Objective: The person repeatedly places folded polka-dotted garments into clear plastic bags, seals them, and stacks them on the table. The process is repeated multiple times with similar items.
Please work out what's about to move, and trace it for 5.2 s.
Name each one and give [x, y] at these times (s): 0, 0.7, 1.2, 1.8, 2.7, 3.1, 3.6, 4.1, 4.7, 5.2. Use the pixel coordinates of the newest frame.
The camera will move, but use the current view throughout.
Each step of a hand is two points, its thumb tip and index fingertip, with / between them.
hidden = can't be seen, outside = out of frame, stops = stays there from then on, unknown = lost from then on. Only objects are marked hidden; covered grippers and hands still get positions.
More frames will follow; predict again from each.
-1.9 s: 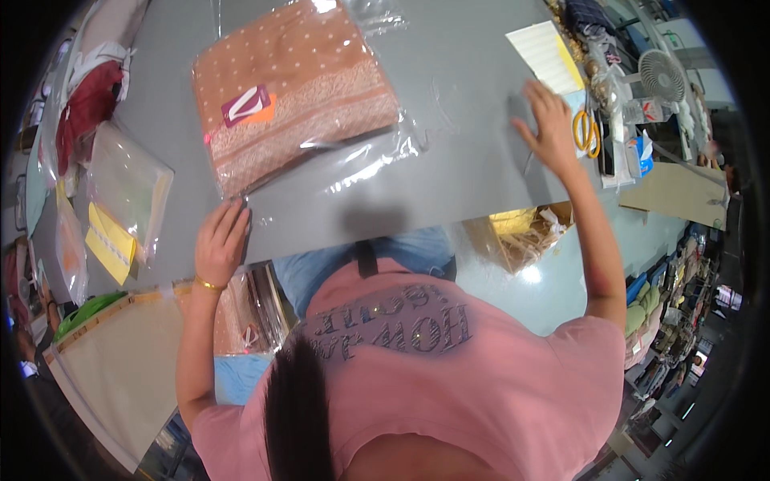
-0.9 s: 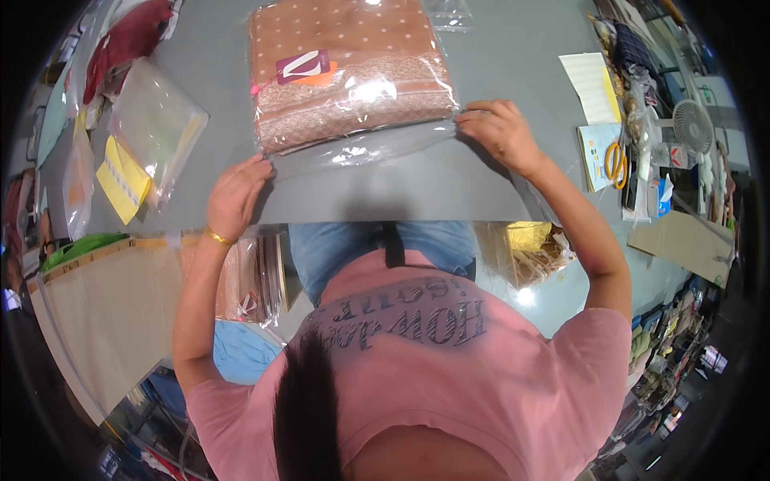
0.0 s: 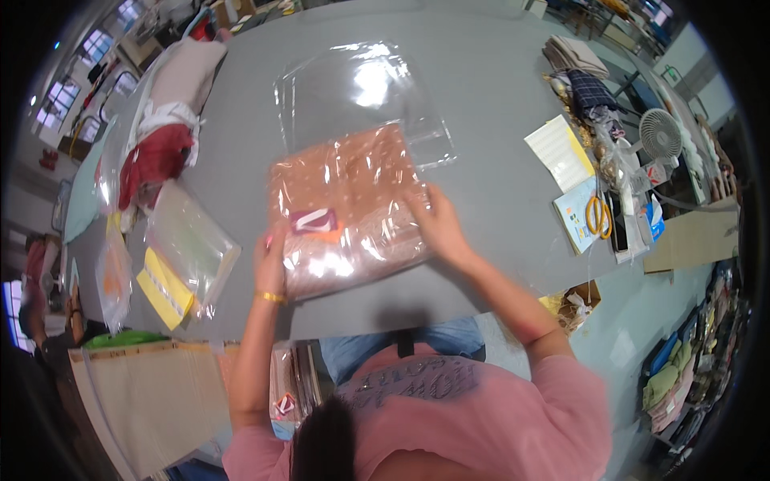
bagged bundle of peach polka-dot garments: [349, 210] [498, 86] stops
bagged bundle of peach polka-dot garments: [284, 382] [284, 382] [284, 382] [256, 374] [261, 373] stops
left hand: [277, 226]/[282, 228] [467, 82]/[454, 80] [197, 388]/[188, 386] [295, 383]/[287, 376] [289, 384]/[285, 381] stops
right hand: [410, 194]/[417, 185] [551, 94]/[552, 98] [422, 214]/[406, 194] [303, 375]/[298, 373] [296, 372]/[294, 366] [299, 370]/[297, 365] [303, 365]/[299, 363] [295, 371]/[295, 366] [301, 371]/[293, 371] [302, 364]/[303, 362]

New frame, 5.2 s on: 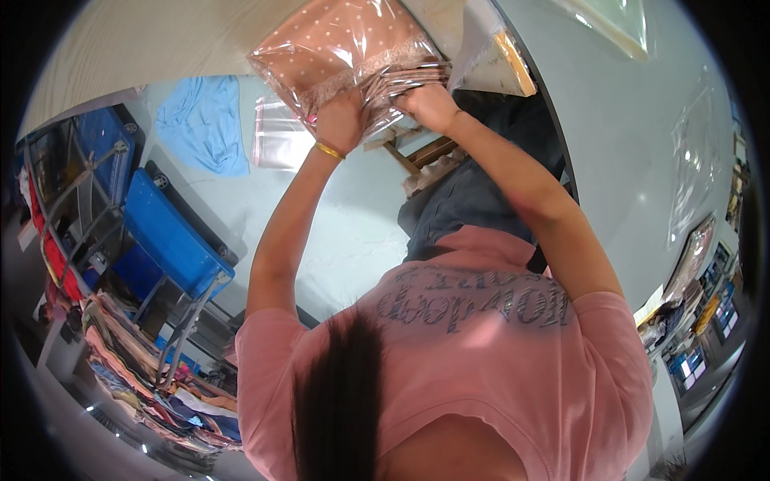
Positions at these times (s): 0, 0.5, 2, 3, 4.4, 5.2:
bagged bundle of peach polka-dot garments: [346, 60] [347, 60] [345, 58] [348, 83] [619, 244] [624, 247]
left hand: [370, 106]/[359, 103] [374, 108]/[361, 100] [353, 122]/[349, 107] [283, 126]/[285, 121] [633, 194]/[621, 171] [673, 126]/[674, 116]
right hand: [404, 107]/[405, 106] [407, 107]/[400, 102] [437, 109]/[429, 103] [383, 92]/[386, 91] [656, 197]/[657, 183] [659, 202]/[653, 196]

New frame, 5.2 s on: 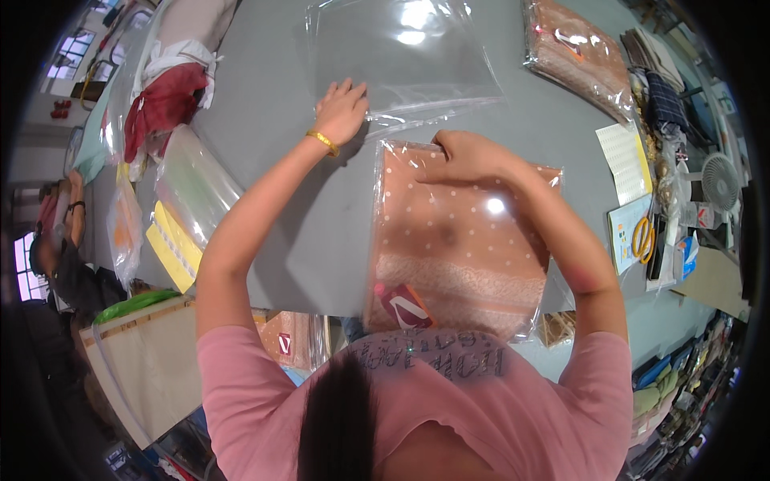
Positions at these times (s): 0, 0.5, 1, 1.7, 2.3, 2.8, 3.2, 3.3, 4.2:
bagged bundle of peach polka-dot garments: [460, 240] [462, 240] [448, 245] [440, 245] [432, 237] [424, 246] [428, 239] [421, 235] [422, 235]
clear plastic bag: [403, 60] [398, 59] [397, 86] [408, 86] [413, 70] [410, 87] [411, 79] [409, 80] [413, 96]
left hand: [363, 106]/[364, 89] [370, 121]/[384, 100] [383, 147]/[363, 114] [380, 170]/[340, 124] [492, 128]/[487, 125] [491, 152]/[499, 141] [349, 139]/[330, 124] [313, 147]/[304, 146] [333, 252]/[351, 250]
right hand: [422, 172]/[440, 155] [413, 169]/[434, 166] [394, 168]/[414, 155] [514, 201]/[531, 189] [520, 157]/[507, 152] [502, 161]/[499, 159] [507, 155]/[500, 163] [510, 155]/[501, 163] [515, 228]/[509, 238]

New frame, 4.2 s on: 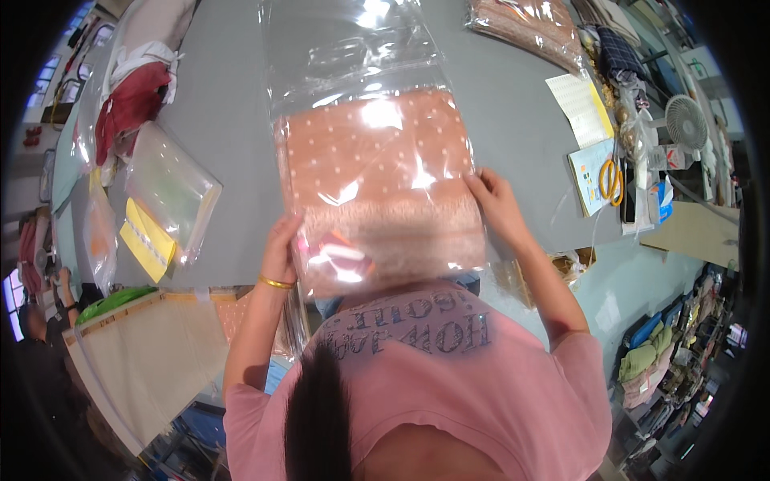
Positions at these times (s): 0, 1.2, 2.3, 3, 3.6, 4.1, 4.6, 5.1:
bagged bundle of peach polka-dot garments: [379, 192] [380, 163] [342, 100] [342, 112] [346, 120] [347, 116] [344, 118] [340, 119]
clear plastic bag: [355, 60] [365, 145] [343, 110] [347, 124] stops
left hand: [291, 215]/[309, 214] [422, 269]/[416, 249] [395, 236]/[378, 200] [296, 215]/[307, 221] [278, 231]/[277, 224] [295, 233]/[301, 216] [292, 231]/[299, 217] [286, 231]/[293, 218]
right hand: [470, 174]/[468, 188] [420, 218]/[415, 210] [386, 145]/[387, 145] [312, 232]/[312, 226] [603, 264]/[600, 251] [477, 161]/[474, 145] [602, 282]/[608, 267] [589, 279]/[591, 275]

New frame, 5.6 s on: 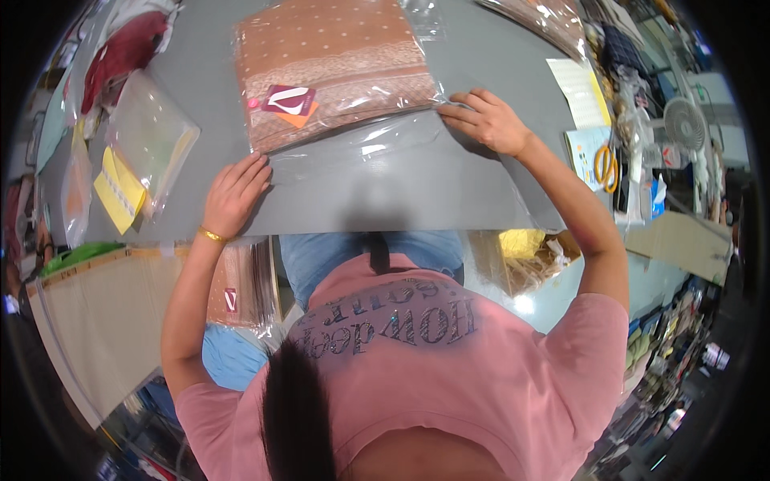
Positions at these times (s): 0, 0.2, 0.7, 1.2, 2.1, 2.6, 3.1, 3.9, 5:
bagged bundle of peach polka-dot garments: [333, 70] [337, 75] [341, 83] [376, 26] outside stops
bagged bundle of peach polka-dot garments: [236, 286] [236, 286] [236, 286] [236, 286] [236, 286] [222, 275] [225, 275] stops
clear plastic bag: [337, 79] [337, 78] [341, 83] [376, 26] outside stops
left hand: [263, 183]/[265, 168] [252, 168]/[258, 169] [241, 148]/[227, 133] [273, 3]/[276, 9] outside [254, 289]/[241, 284] [246, 286]/[253, 286] [246, 285]/[248, 283] [250, 283]/[248, 282]
right hand: [466, 123]/[449, 116] [460, 108]/[458, 112] [446, 96]/[456, 88] [490, 17]/[477, 22] [595, 34]/[592, 23] [280, 283]/[269, 278] [257, 270]/[255, 268] [262, 272]/[260, 270] [265, 265]/[266, 264]

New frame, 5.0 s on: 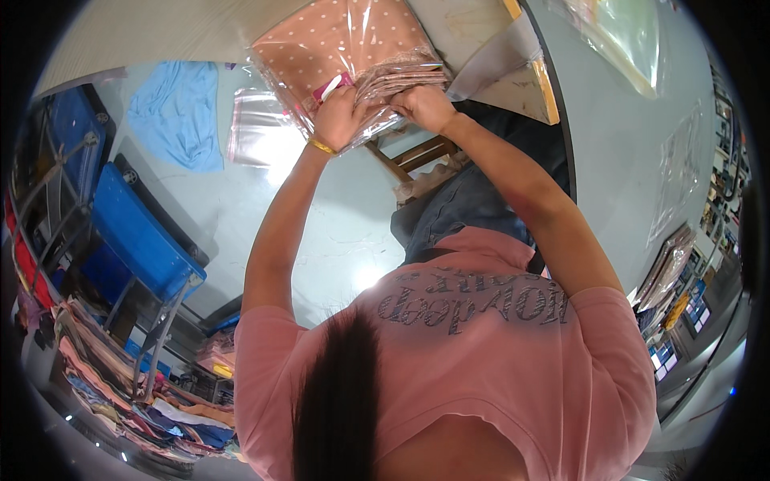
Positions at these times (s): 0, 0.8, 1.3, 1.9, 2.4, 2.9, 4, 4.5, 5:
bagged bundle of peach polka-dot garments: [346, 63] [346, 65] [346, 65] [346, 67] [345, 63] [341, 80] [510, 101] [587, 227] [568, 223]
left hand: [366, 101]/[358, 94] [369, 103]/[359, 92] [370, 101]/[357, 95] [368, 104]/[355, 98] [375, 114]/[359, 96] [340, 150]/[339, 128] [324, 93]/[309, 53] [613, 213]/[603, 193] [665, 159]/[669, 148]
right hand: [399, 109]/[398, 108] [396, 107]/[399, 105] [402, 112]/[401, 108] [398, 114]/[399, 109] [398, 109]/[397, 105] [412, 93]/[422, 76] [579, 235]/[589, 202] [617, 291]/[623, 295] [635, 224]/[630, 210]

